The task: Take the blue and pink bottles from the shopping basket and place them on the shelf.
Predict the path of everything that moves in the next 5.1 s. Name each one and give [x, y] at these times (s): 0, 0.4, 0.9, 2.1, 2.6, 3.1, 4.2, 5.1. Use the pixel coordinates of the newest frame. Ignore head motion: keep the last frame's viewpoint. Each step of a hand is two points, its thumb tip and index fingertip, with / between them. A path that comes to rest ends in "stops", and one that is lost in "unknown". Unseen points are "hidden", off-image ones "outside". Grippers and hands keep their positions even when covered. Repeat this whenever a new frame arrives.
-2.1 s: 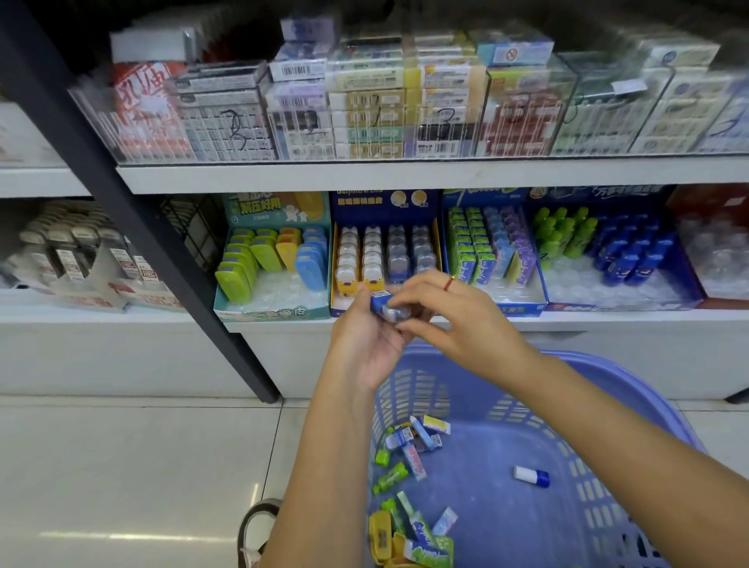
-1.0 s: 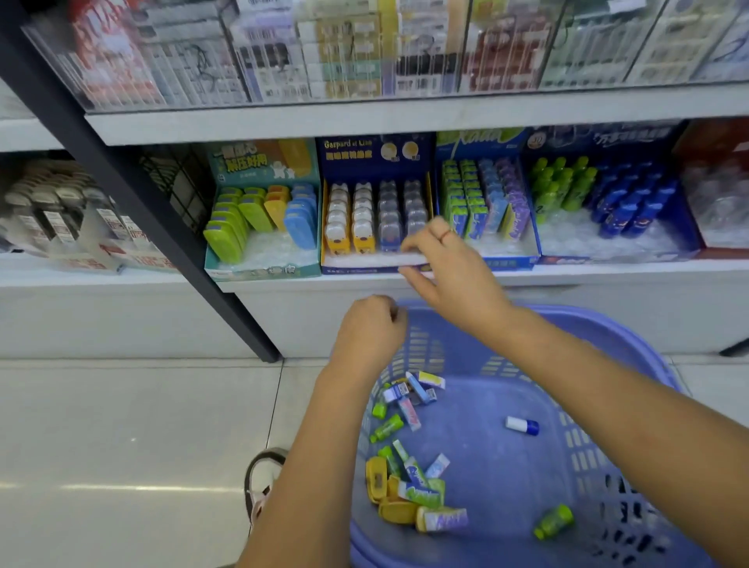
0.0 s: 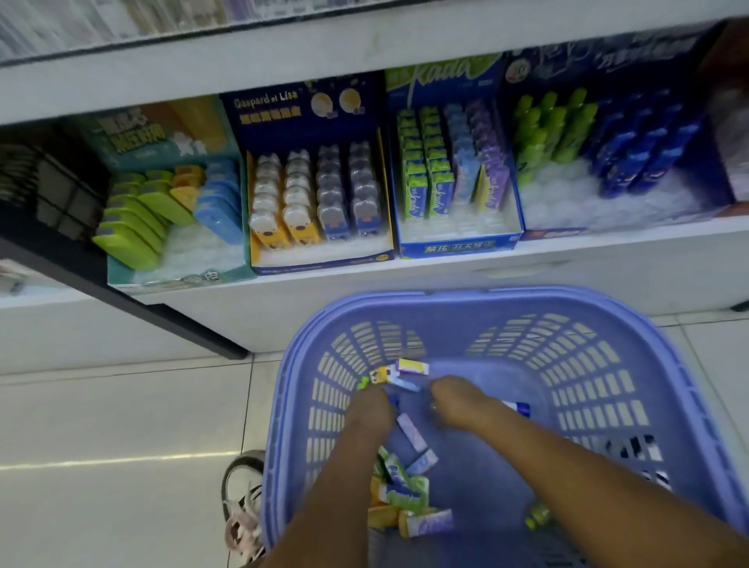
blue eraser with clear cap: [410, 347] [420, 317] [370, 229] stops
blue eraser with clear cap: [392, 402] [387, 354] [296, 257] [334, 236] stops
blue and pink Kada pack: [404, 383] [404, 383] [404, 383] [404, 383] [404, 383] [406, 397] [417, 245] [425, 216]
blue and pink Kada pack: [411, 431] [411, 431] [411, 431] [411, 431] [411, 431] [409, 424] [502, 175] [472, 186]
left hand: [385, 399]/[381, 399] [387, 352]/[373, 357] [290, 246]/[289, 229] [335, 239]/[332, 217] [421, 327]/[407, 353] [396, 400]/[400, 386] [436, 258]/[436, 254] [431, 222]/[433, 208]
right hand: [437, 408]/[429, 398] [417, 304]/[404, 289] [370, 222]/[368, 208] [365, 223]/[364, 209] [432, 407]/[435, 398] [415, 429]/[416, 406] [492, 163]/[493, 142] [465, 183]/[468, 166]

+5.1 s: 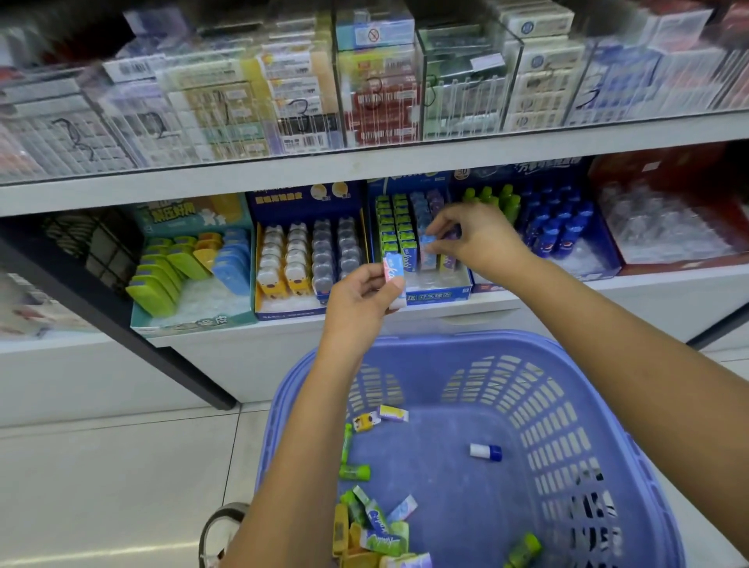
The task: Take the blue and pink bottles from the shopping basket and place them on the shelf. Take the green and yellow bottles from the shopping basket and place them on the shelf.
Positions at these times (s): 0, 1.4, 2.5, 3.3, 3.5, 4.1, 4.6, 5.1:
blue and pink Kada pack: [394, 272] [428, 261] stops
blue and pink Kada pack: [403, 509] [403, 509] hidden [410, 392] [402, 346] [408, 305] [420, 275] [429, 271]
purple and yellow Kada pack: [410, 562] [410, 562] [406, 564] [448, 373] [460, 261] [452, 262] hidden hidden
left hand: [400, 276]/[401, 266] [416, 311]/[417, 273] [398, 503]/[389, 486] [416, 378]/[420, 395] [416, 333]/[418, 341] [407, 303]/[408, 295] [411, 266]/[409, 266] [417, 311]/[418, 273]
right hand: [426, 249]/[428, 237] [428, 257]/[431, 247] [407, 563]/[427, 550] [452, 377]/[445, 363] [466, 263]/[455, 249] [456, 258]/[457, 246] [416, 277]/[407, 256] [434, 268]/[434, 259]

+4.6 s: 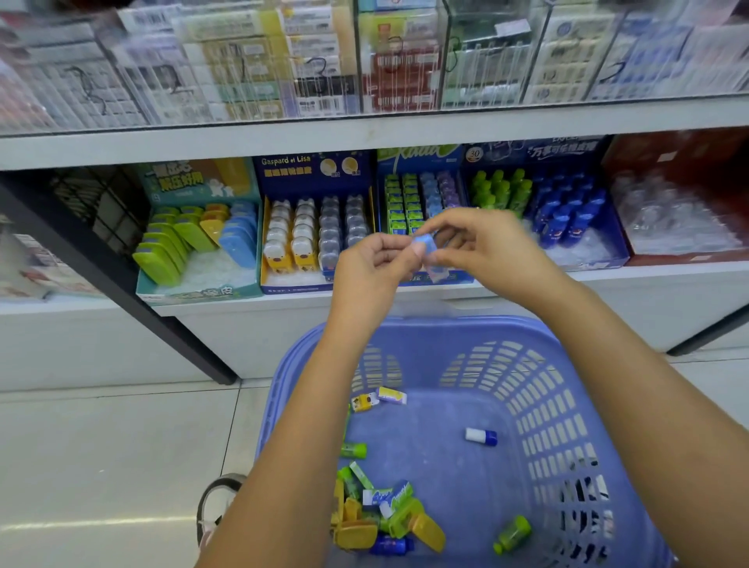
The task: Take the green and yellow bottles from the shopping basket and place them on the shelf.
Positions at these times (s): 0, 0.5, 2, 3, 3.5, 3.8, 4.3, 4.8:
purple and yellow Kada pack: [392, 396] [392, 396] [386, 404] [485, 227] [461, 250] hidden hidden hidden
green and blue Kada pack: [377, 497] [377, 497] [377, 426] [425, 322] [409, 281] [412, 245] [402, 237] [397, 247]
left hand: [420, 243]/[417, 243] [422, 291]/[425, 253] [378, 440]/[371, 445] [432, 328]/[430, 328] [411, 287]/[412, 279] [413, 258]/[408, 239] [402, 294]/[410, 263] [404, 293]/[410, 264]
right hand: [424, 255]/[416, 234] [442, 248]/[442, 240] [403, 406]/[395, 394] [489, 226]/[488, 208] [467, 252]/[468, 244] [416, 237]/[414, 223] [401, 226]/[402, 219] [398, 237]/[399, 230]

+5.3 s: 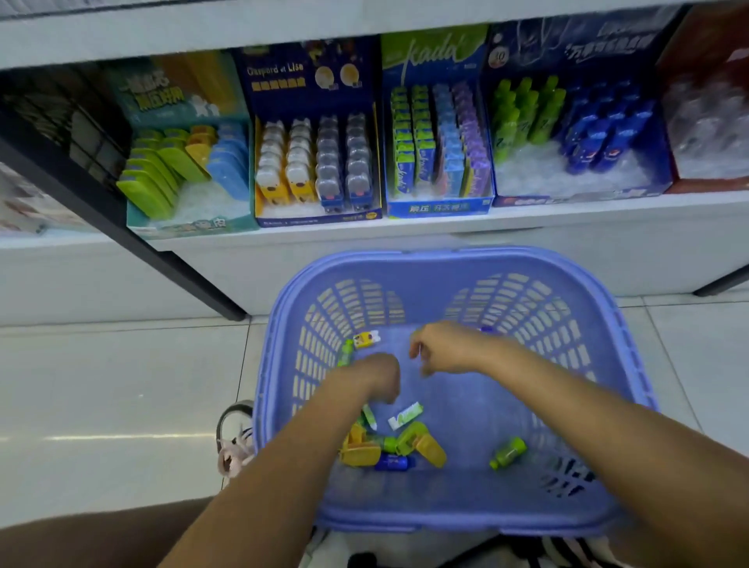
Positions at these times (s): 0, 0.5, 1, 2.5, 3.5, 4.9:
green and blue Kada pack: [406, 416] [410, 420] [452, 354] [423, 161] hidden [427, 172]
green mini soda bottle: [389, 444] [389, 444] [399, 364] [356, 216] [424, 151] [525, 139]
left hand: [388, 391]/[388, 387] [382, 452]/[382, 424] [407, 352]/[407, 361] [349, 183]/[379, 197] [410, 144]/[427, 150] [543, 233]/[549, 175]
right hand: [419, 371]/[412, 353] [415, 405]/[410, 401] [450, 351]/[446, 348] [432, 151]/[423, 134] [477, 108]/[460, 115] [522, 119]/[542, 113]

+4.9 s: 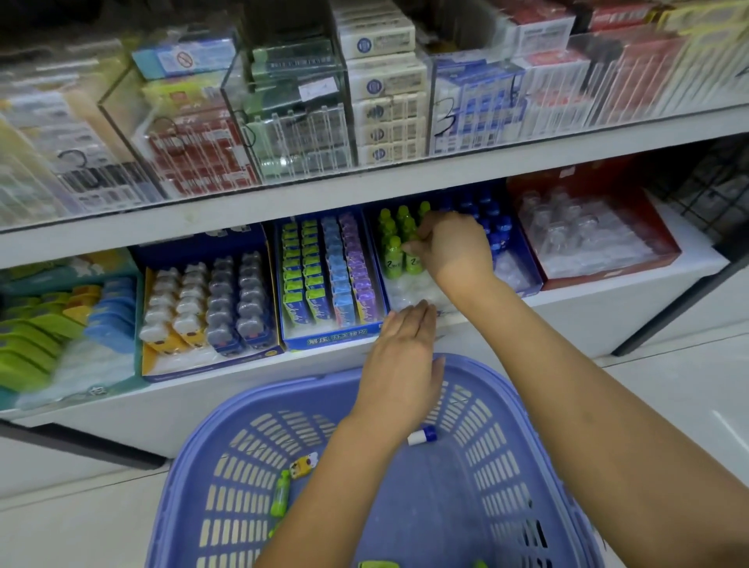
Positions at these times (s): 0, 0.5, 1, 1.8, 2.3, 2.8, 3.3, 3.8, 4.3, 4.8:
green mini soda bottle: outside outside outside [360, 456] [313, 348] [435, 248] stops
yellow flat case: outside outside outside [305, 462] [277, 402] [333, 387] [360, 343] [349, 323] [236, 308] [64, 316]
left hand: [441, 347]/[434, 291] [360, 463]/[374, 455] outside/[302, 567] [315, 435]/[321, 454] [321, 360]/[305, 376] [324, 318]/[324, 385] [352, 332]/[368, 331] [346, 338]/[340, 311] [235, 331]/[229, 317] [111, 401]/[93, 367]
right hand: [405, 241]/[423, 231] [399, 477]/[420, 460] outside/[472, 561] [364, 456]/[358, 446] [318, 340]/[310, 323] [430, 250]/[441, 225] [432, 248]/[436, 222] [427, 235]/[436, 214] [247, 306]/[237, 279] [57, 303]/[57, 290]

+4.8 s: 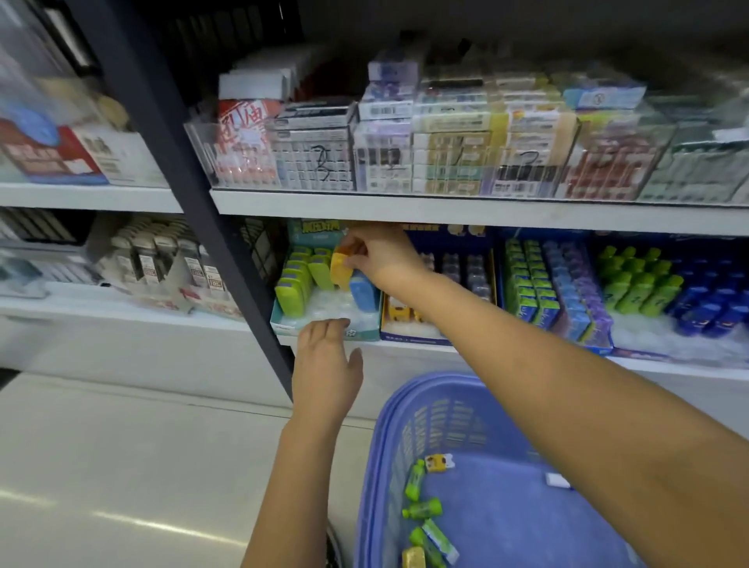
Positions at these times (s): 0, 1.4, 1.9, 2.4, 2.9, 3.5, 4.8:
green mini soda bottle: [423, 509] [429, 506] [467, 487] [543, 466] [608, 380] [651, 297] [617, 309]
green mini soda bottle: [426, 547] [426, 547] outside [480, 553] [580, 390] [619, 318] [652, 308]
left hand: [355, 343]/[344, 313] [430, 526]/[421, 521] [429, 536]/[433, 519] [475, 564]/[467, 549] [610, 395]/[610, 390] [634, 303]/[629, 334] [658, 382]/[652, 333]
right hand: [344, 257]/[341, 247] [445, 503]/[435, 499] [482, 494]/[490, 496] [566, 481]/[562, 485] [644, 403]/[610, 403] [652, 287]/[653, 275] [644, 312]/[647, 287]

